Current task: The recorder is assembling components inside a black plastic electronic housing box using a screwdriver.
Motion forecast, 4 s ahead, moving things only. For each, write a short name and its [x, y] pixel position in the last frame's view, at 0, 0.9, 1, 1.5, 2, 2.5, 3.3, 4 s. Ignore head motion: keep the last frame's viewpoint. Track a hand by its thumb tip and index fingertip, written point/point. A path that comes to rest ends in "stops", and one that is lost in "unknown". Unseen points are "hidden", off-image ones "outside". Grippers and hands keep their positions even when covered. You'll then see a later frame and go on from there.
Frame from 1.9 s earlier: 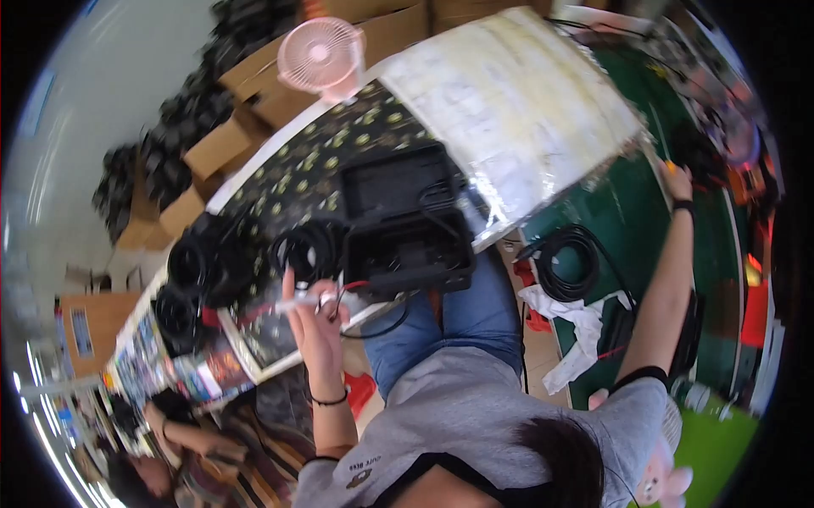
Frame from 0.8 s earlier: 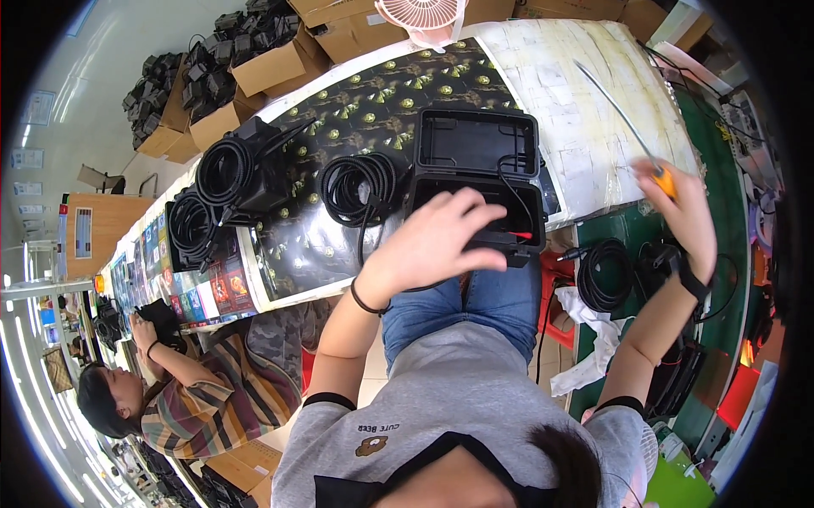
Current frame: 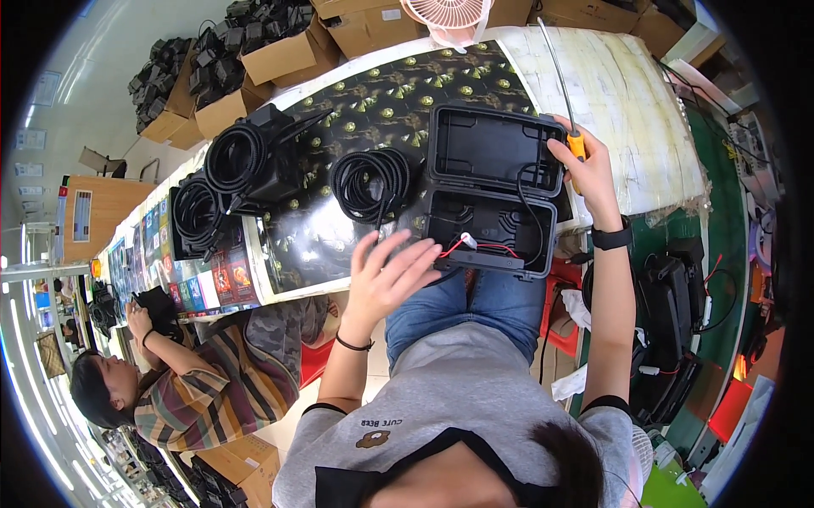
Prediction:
long screwdriver with yellow handle: [570, 114] [568, 113] [568, 114] [567, 115] [567, 114] [556, 92] [556, 178] [579, 178]
black hinged plastic housing box: [493, 190] [495, 186] [494, 187] [493, 184] [493, 185] [468, 161] [464, 179] [470, 169]
red wire with white connector: [468, 241] [489, 232] [488, 234] [472, 221] [474, 236] [456, 208] hidden hidden
left hand: [435, 272]/[439, 246] [462, 265]/[484, 228] [463, 266]/[476, 231] [460, 259]/[463, 235] [458, 258]/[473, 213] [452, 237]/[435, 213] [440, 205]/[397, 188] [446, 183]/[419, 161]
right hand: [549, 141]/[550, 119] [550, 136]/[551, 114] [550, 136]/[551, 114] [550, 135]/[552, 114] [549, 135]/[552, 112] [523, 119]/[523, 91] [519, 174]/[534, 191] [536, 171]/[534, 176]

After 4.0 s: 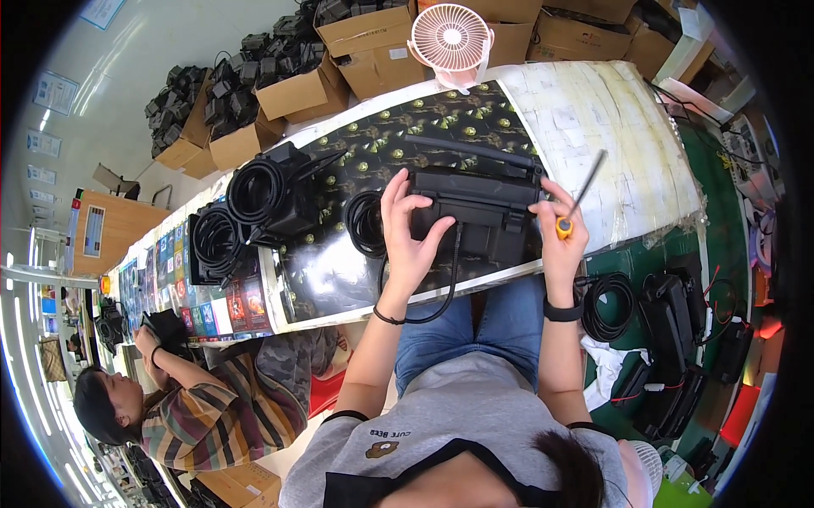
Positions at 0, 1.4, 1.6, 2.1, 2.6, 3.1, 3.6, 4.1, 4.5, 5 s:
long screwdriver with yellow handle: [574, 208] [554, 112] [482, 115] [482, 126] [486, 131] [545, 197] [509, 225] [496, 214] stops
black hinged plastic housing box: [473, 206] [472, 185] [469, 183] [469, 187] [466, 189] [436, 154] [444, 153] [437, 153] stops
left hand: [452, 220]/[427, 199] [448, 200]/[434, 182] [448, 199]/[435, 182] [458, 150]/[457, 143] [472, 179]/[489, 158] [427, 148]/[442, 143] [447, 152]/[427, 118] [414, 152]/[394, 130] [418, 166]/[395, 143] [418, 162]/[400, 138]
right hand: [534, 205]/[532, 210] [532, 126]/[545, 128] [495, 128]/[506, 122] [502, 146]/[508, 138] [503, 151]/[511, 143] [533, 210]/[539, 203] [527, 256]/[526, 227] [521, 250]/[518, 225] [518, 248]/[518, 221] [513, 249]/[511, 220]

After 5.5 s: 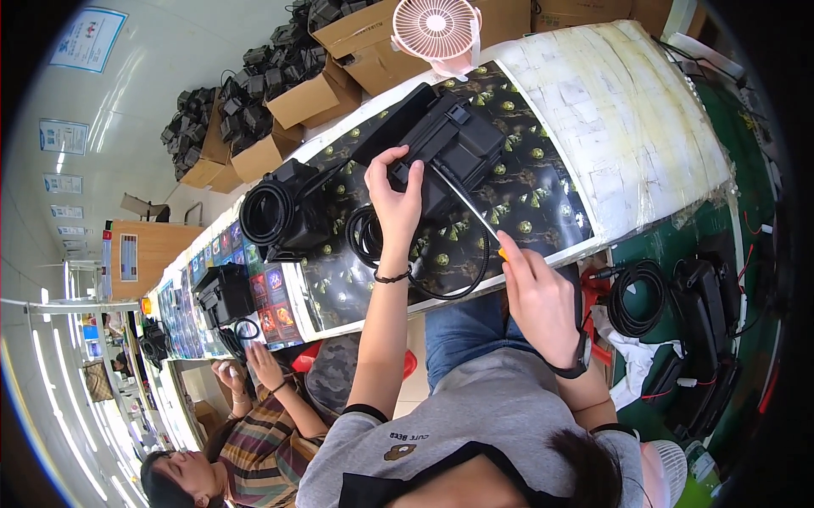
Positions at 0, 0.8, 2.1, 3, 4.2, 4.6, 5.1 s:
long screwdriver with yellow handle: [486, 225] [481, 249] [569, 141] [574, 134] [591, 134] [606, 133] [701, 121]
black hinged plastic housing box: [435, 150] [430, 155] [459, 183] [507, 221] [439, 177] [337, 192] [279, 230]
coiled black cable: [374, 237] [374, 237] [374, 237] [374, 237] [449, 156] [317, 163] [257, 206]
left hand: [419, 164]/[404, 151] [406, 188]/[400, 197] [415, 204]/[407, 213] [497, 304]/[482, 264] [483, 213]/[512, 185] [360, 168]/[341, 139] [286, 183]/[256, 171]
right hand: [512, 268]/[504, 234] [501, 282]/[493, 267] [541, 167]/[546, 163] [538, 161]/[560, 173] [546, 139]/[559, 153] [565, 137]/[581, 153] [669, 85]/[668, 99]

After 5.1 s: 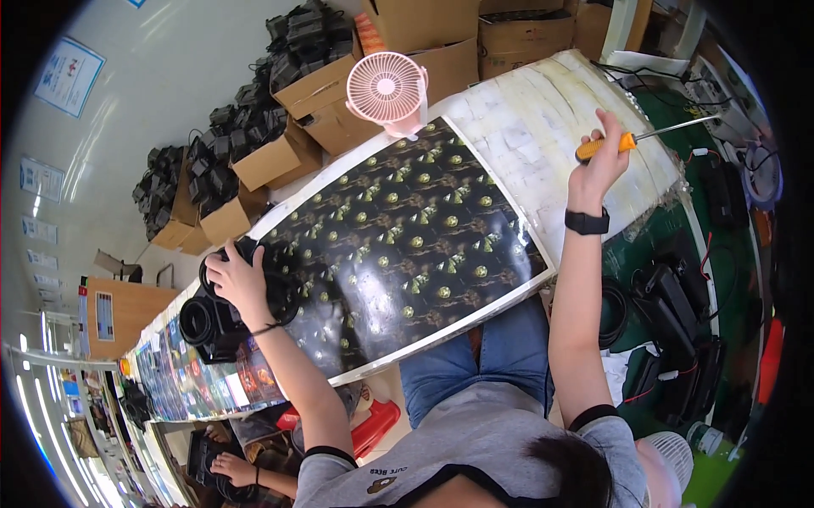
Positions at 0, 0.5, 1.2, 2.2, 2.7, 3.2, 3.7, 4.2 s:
long screwdriver with yellow handle: [640, 137] [568, 150] [532, 135] [458, 116] [622, 91] [734, 173] [691, 147] [648, 114]
black hinged plastic housing box: [725, 193] [725, 193] [725, 193] [725, 193] [725, 193] [725, 193] [725, 193] [654, 156]
small pink clip fan: [385, 88] [385, 88] [386, 88] [384, 82] [388, 85] [406, 81] [384, 87] [384, 87]
left hand: [255, 248]/[226, 236] [431, 159]/[406, 135] [386, 122]/[351, 106] [393, 129]/[373, 109] [419, 145]/[418, 122] [422, 142]/[422, 125] [427, 153]/[433, 135] [438, 240]/[432, 214]
right hand: [606, 111]/[606, 124] [540, 143]/[534, 157] [505, 132]/[502, 147] [442, 108]/[438, 114] [606, 82]/[605, 91] [704, 163]/[712, 169] [697, 172]/[702, 162] [652, 146]/[660, 137]

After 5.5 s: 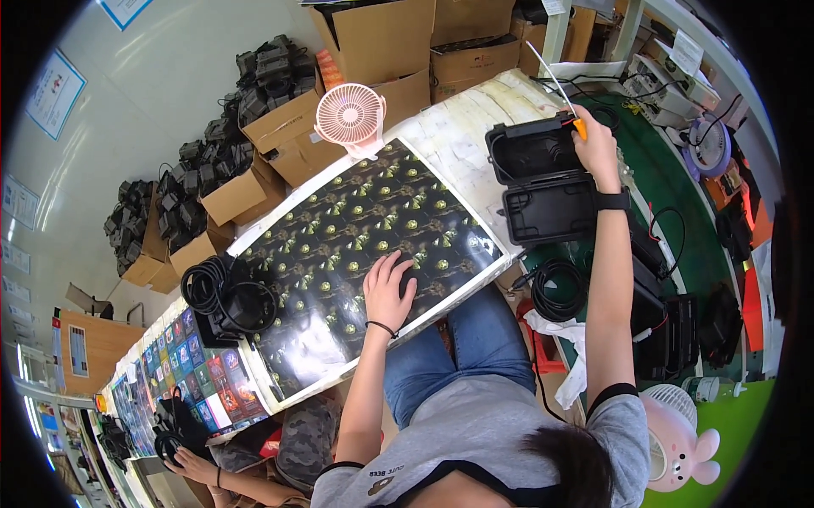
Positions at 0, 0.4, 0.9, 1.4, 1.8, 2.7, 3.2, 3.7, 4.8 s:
long screwdriver with yellow handle: [570, 108] [602, 124] [417, 149] [406, 198] [450, 260] [449, 228] [451, 229] [439, 229] [431, 230]
black hinged plastic housing box: [544, 180] [532, 160] [393, 251] [365, 285] [347, 300] [385, 260] [382, 264] [367, 269] [361, 269]
red wire with white connector: hidden hidden hidden [391, 207] [432, 271] [364, 347] [333, 345] [370, 304] [348, 288]
left hand: [412, 281]/[408, 262] [410, 277]/[403, 259] [312, 334]/[300, 297] [384, 340]/[338, 330] [320, 329]/[287, 302] [364, 271]/[359, 248] [350, 350]/[329, 318] [386, 312]/[368, 288] [420, 321]/[425, 297]
right hand: [574, 133]/[569, 104] [586, 144]/[591, 118] [423, 193]/[412, 168] [408, 229]/[404, 203] [440, 287]/[433, 268] [431, 252]/[434, 231] [440, 266]/[440, 233] [429, 277]/[431, 241] [421, 270]/[422, 237]

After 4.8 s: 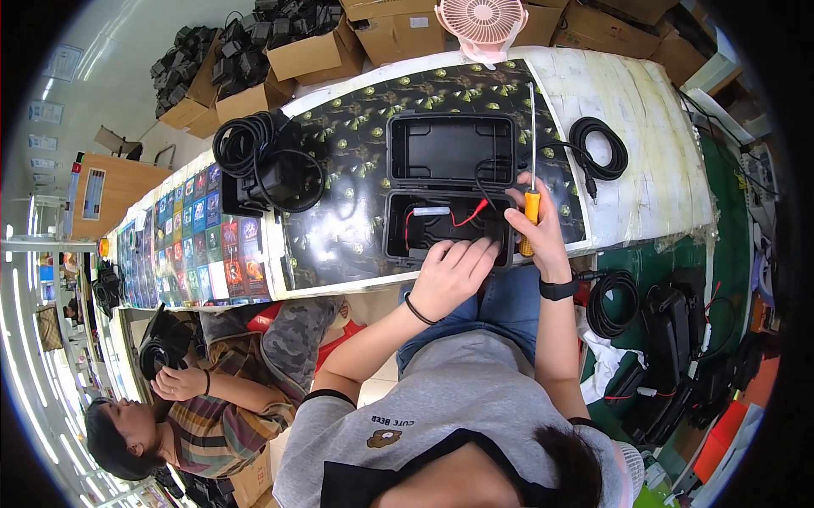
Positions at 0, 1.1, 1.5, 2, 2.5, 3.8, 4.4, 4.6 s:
long screwdriver with yellow handle: [533, 175] [542, 137] [542, 132] [528, 126] [518, 167] [551, 165] [476, 87] [476, 89]
black hinged plastic housing box: [453, 189] [450, 190] [450, 187] [451, 182] [448, 190] [452, 173] [449, 167] [444, 161]
left hand: [479, 265]/[497, 243] [475, 258]/[488, 242] [443, 243]/[380, 206] [441, 218]/[381, 199] [428, 216]/[398, 208] [429, 199]/[403, 189] [426, 187]/[400, 170] [411, 154]/[397, 157]
right hand: [504, 212]/[518, 177] [513, 156]/[527, 159] [508, 170]/[528, 164] [503, 159]/[519, 156] [493, 196]/[508, 193] [503, 190]/[532, 190] [484, 114]/[500, 108] [485, 113]/[498, 103]

